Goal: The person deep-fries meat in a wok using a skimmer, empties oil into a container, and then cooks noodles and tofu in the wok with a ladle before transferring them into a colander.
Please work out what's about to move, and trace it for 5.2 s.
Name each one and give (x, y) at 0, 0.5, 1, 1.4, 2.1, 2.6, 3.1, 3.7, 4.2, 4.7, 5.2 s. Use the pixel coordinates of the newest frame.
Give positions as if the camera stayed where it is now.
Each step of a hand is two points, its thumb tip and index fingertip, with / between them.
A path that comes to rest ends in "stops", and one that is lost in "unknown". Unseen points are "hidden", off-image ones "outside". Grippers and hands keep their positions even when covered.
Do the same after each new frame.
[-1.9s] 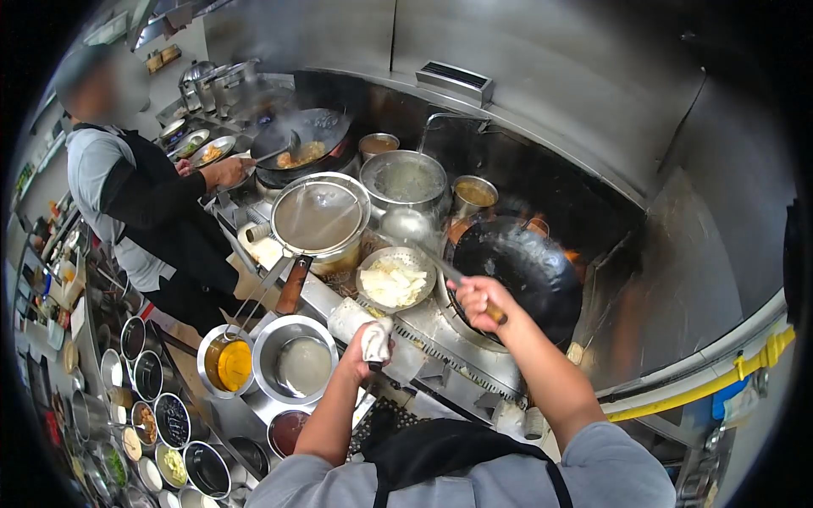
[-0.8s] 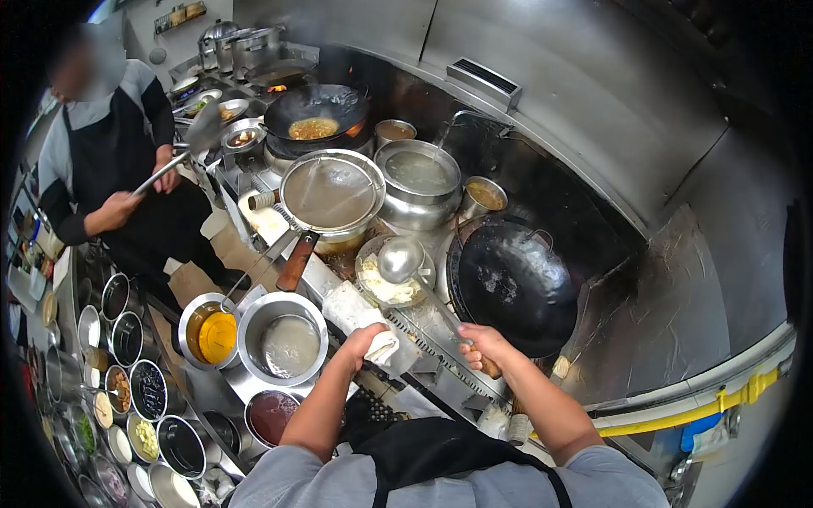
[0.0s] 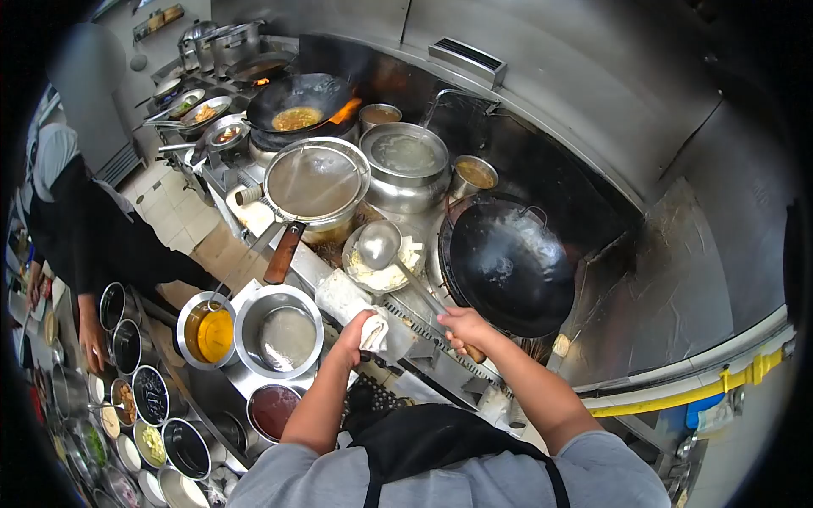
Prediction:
steel ladle with wooden handle: (409, 277) (424, 287) (424, 259) (408, 272) (410, 280) (421, 257) (491, 216) (495, 222) (533, 187) (553, 211) (501, 208)
perforated skimmer with tofu and noodles: (382, 263) (382, 263) (382, 263) (382, 263) (382, 263) (386, 259) (418, 217) (418, 239) (420, 225) (410, 235) (404, 229)
white cloth: (373, 333) (385, 335) (382, 335) (383, 335) (382, 337) (383, 340) (377, 317) (395, 343) (389, 344) (386, 344) (380, 337)
left hand: (372, 312)/(384, 319) (382, 314)/(392, 322) (379, 314)/(389, 321) (380, 315)/(391, 321) (384, 319)/(393, 325) (386, 326)/(391, 332) (381, 305)/(391, 310) (401, 333)/(405, 335) (396, 345)/(398, 335) (396, 348)/(395, 339) (386, 335)/(388, 328)
right hand: (441, 318)/(438, 311) (460, 328)/(457, 326) (457, 320)/(453, 308) (452, 342)/(454, 314) (443, 321)/(441, 312) (452, 316)/(453, 295) (513, 267)/(507, 267) (518, 285)/(510, 279) (554, 260)/(543, 248) (573, 272)/(565, 267) (523, 283)/(511, 264)

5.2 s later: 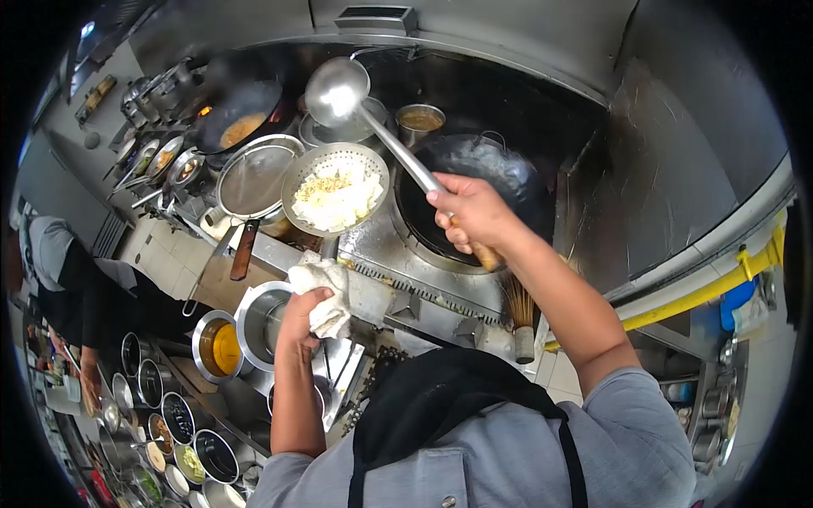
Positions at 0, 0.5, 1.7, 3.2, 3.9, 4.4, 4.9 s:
steel ladle with wooden handle: (381, 133) (376, 136) (365, 153) (376, 161) (353, 147) (391, 133) (467, 168)
perforated skimmer with tofu and noodles: (335, 190) (344, 197) (340, 199) (335, 186) (336, 196) (339, 217) (341, 219)
white cloth: (323, 296) (322, 303) (339, 315) (300, 299) (322, 309) (330, 305) (307, 281)
left hand: (325, 293)/(331, 286) (322, 301)/(331, 300) (344, 312)/(347, 299) (296, 299)/(307, 289) (327, 316)/(334, 295) (333, 306)/(339, 293) (323, 280)/(321, 271)
right hand: (431, 198)/(421, 185) (442, 203)/(430, 191) (435, 212)/(430, 202) (429, 213)/(425, 208) (425, 210)/(418, 208) (466, 225)/(459, 203) (521, 274)/(516, 246)

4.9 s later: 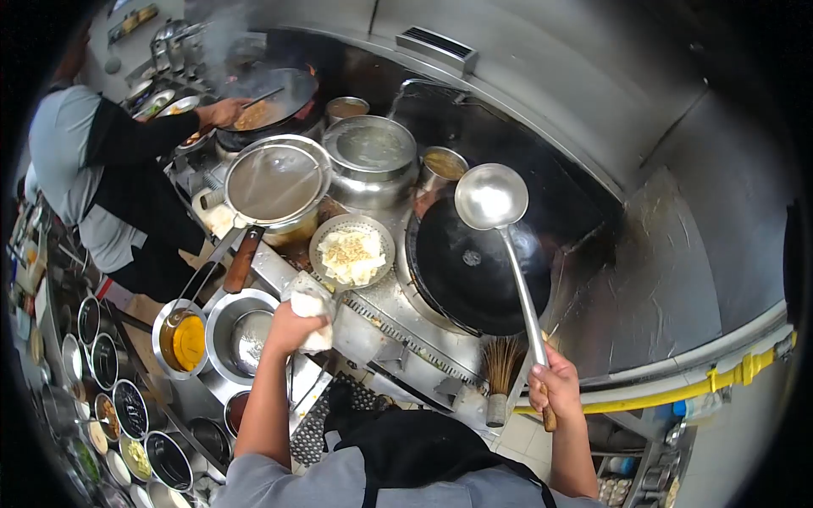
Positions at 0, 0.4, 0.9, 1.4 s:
steel ladle with wooden handle: (509, 254) (575, 300) (558, 309) (551, 323)
white cloth: (311, 317) (456, 320) (421, 344) (424, 356)
large black wok: (480, 264) (480, 264) (486, 274) (501, 294)
left hand: (331, 322)/(327, 309) (460, 311)/(473, 319) (430, 349)/(418, 343) (433, 368)/(421, 353)
right hand: (535, 366)/(533, 337) (570, 401)/(574, 374) (553, 392)/(563, 368) (540, 409)/(559, 383)

